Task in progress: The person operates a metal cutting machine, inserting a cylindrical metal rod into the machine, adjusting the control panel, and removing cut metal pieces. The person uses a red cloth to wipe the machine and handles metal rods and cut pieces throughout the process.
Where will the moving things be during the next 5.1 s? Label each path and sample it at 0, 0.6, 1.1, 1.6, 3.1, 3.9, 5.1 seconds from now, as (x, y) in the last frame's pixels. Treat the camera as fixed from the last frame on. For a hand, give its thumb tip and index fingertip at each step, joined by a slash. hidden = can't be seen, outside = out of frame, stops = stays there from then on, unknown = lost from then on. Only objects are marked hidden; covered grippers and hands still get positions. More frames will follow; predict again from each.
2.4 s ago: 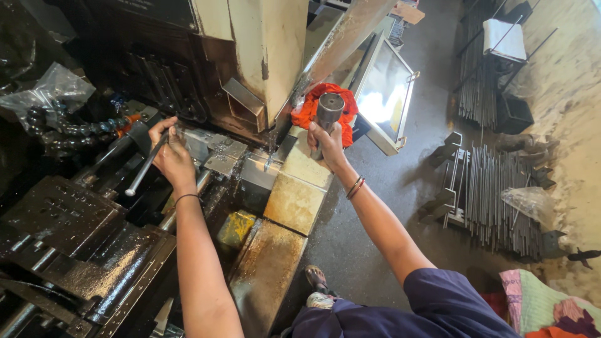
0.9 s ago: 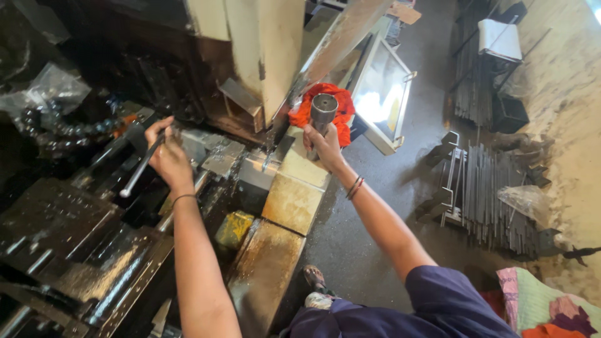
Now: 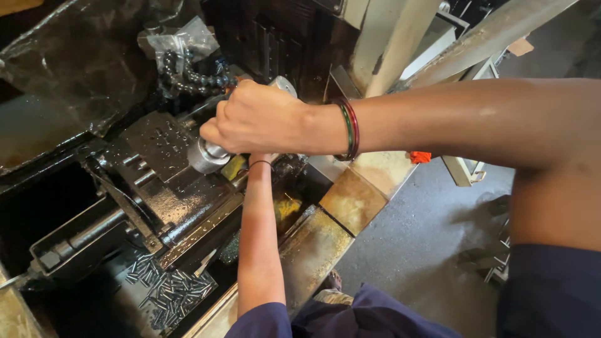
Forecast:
thick steel cylindrical tool with wide head: (235, 136) (238, 149) (244, 135) (238, 152) (269, 157) (276, 153) (220, 145)
left hand: (276, 104)/(275, 101) (243, 98)/(247, 100) (253, 91)/(267, 99) (276, 108)/(276, 103) (262, 99)/(267, 100) (253, 92)/(255, 88) (239, 104)/(245, 104)
right hand: (234, 131)/(235, 122) (242, 132)/(244, 126) (244, 122)/(243, 115) (249, 131)/(253, 129) (266, 121)/(264, 125) (286, 119)/(288, 124) (235, 124)/(235, 121)

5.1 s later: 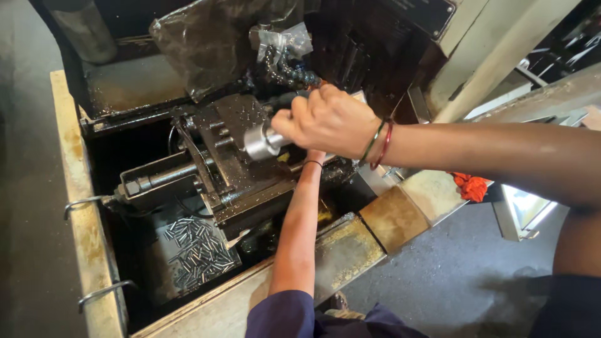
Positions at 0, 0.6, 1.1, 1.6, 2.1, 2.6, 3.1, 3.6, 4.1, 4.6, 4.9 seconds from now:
thick steel cylindrical tool with wide head: (286, 132) (298, 124) (304, 125) (393, 153) (479, 171) (505, 131) (504, 121) (496, 119) (504, 118) stops
long thin steel rod: hidden hidden hidden (302, 109) (383, 116) (437, 164) (457, 146) stops
plastic-wrapped perforated guard panel: (545, 99) (545, 99) (545, 99) (545, 99) (545, 99) (545, 99) (545, 99) (465, 72) (433, 144) stops
left hand: (307, 105)/(312, 107) (328, 101)/(323, 96) (332, 106)/(324, 96) (316, 100)/(318, 97) (356, 129)/(361, 111) (428, 164)/(424, 161) (459, 138)/(459, 137) (506, 67)/(512, 51) (445, 165)/(432, 147) (430, 161)/(418, 152) (431, 161)/(418, 152)
right hand: (303, 118)/(305, 115) (311, 111)/(309, 106) (314, 114)/(311, 108) (404, 133)/(414, 128) (476, 166)/(484, 157) (492, 141)/(499, 122) (474, 117)/(474, 100) (472, 118)/(468, 103) (423, 107)/(419, 96) (343, 81)/(332, 58) (345, 80)/(325, 65)

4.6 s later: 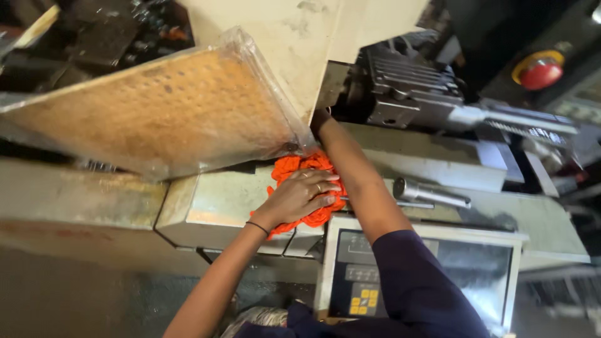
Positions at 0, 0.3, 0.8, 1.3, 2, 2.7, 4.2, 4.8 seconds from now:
left hand: (333, 201)/(337, 188) (334, 201)/(335, 188) (334, 199)/(334, 184) (329, 201)/(332, 184) (323, 200)/(325, 184) (322, 197)/(324, 183) (315, 177)/(313, 169) (317, 175)/(315, 169)
right hand: (274, 72)/(273, 45) (271, 69)/(262, 49) (281, 63)/(265, 53) (288, 51)/(266, 46) (291, 39)/(262, 39) (272, 75)/(265, 65) (298, 77)/(293, 51) (297, 76)/(290, 51)

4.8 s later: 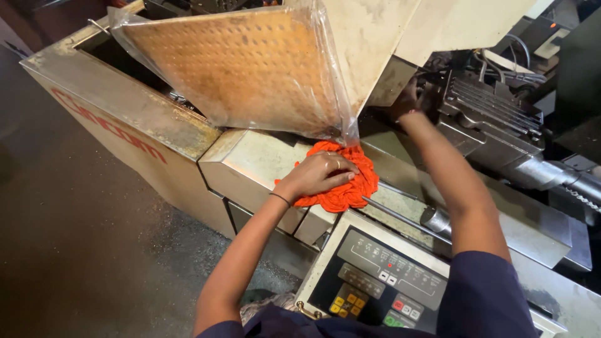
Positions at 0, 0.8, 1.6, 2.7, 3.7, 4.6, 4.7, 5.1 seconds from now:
left hand: (351, 177)/(353, 171) (360, 172)/(363, 168) (360, 172)/(363, 168) (346, 169)/(354, 166) (336, 163)/(343, 159) stops
right hand: (371, 81)/(373, 55) (358, 73)/(361, 56) (369, 83)/(371, 74) (395, 329)/(397, 324) (380, 319)/(385, 313) (436, 315)/(437, 308) stops

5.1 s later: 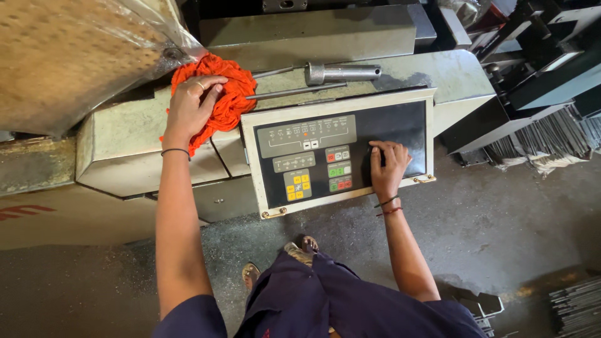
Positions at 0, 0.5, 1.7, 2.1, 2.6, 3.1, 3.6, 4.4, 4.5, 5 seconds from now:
left hand: (219, 86)/(224, 80) (220, 87)/(224, 80) (220, 85)/(223, 80) (220, 84)/(223, 80) (219, 84)/(221, 80) (217, 85)/(218, 79) (263, 110)/(263, 88) (274, 121)/(272, 95) stops
right hand: (375, 149)/(373, 144) (376, 149)/(374, 144) (378, 149)/(376, 144) (378, 149)/(376, 144) (379, 150)/(376, 145) (348, 115)/(345, 108) (219, 18)/(215, 5) (185, 10)/outside (187, 10)/outside (195, 13)/(191, 1)

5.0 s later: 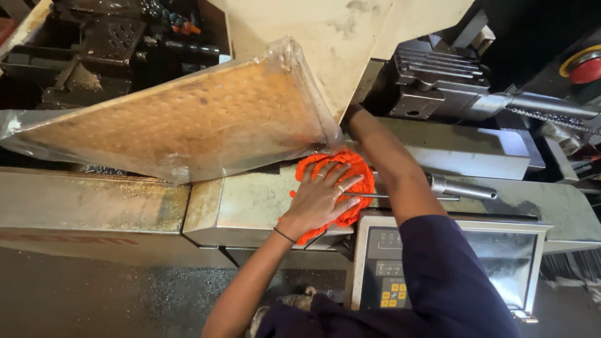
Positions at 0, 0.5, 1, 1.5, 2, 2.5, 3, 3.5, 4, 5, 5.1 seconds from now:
thick steel cylindrical tool with wide head: (460, 189) (460, 189) (460, 189) (460, 189) (460, 189) (460, 189) (460, 189) (460, 189) (446, 175) (338, 175) (317, 172)
plastic-wrapped perforated guard panel: (193, 120) (193, 120) (198, 108) (281, 75) (409, 117) (431, 122) stops
short steel rod piece: hidden hidden hidden hidden hidden (408, 206) (394, 208) (385, 203) (371, 208) (162, 140) (156, 127)
left hand: (356, 201)/(359, 175) (206, 187)/(135, 191) (108, 151)/(55, 153) (209, 95)/(194, 76) (512, 171)/(594, 165) (399, 255)/(405, 238) (386, 217)/(389, 200) (372, 210)/(376, 198) (358, 211)/(363, 201) (151, 141)/(159, 135) (145, 126)/(151, 120)
right hand: (301, 86)/(300, 74) (373, 138)/(372, 127) (405, 193)/(404, 182) (408, 207)/(407, 203) (417, 214)/(412, 207) (424, 203)/(420, 194) (414, 208)/(413, 198) (428, 183)/(430, 174) (422, 184)/(431, 160) (351, 172)/(358, 158) (335, 170)/(346, 156)

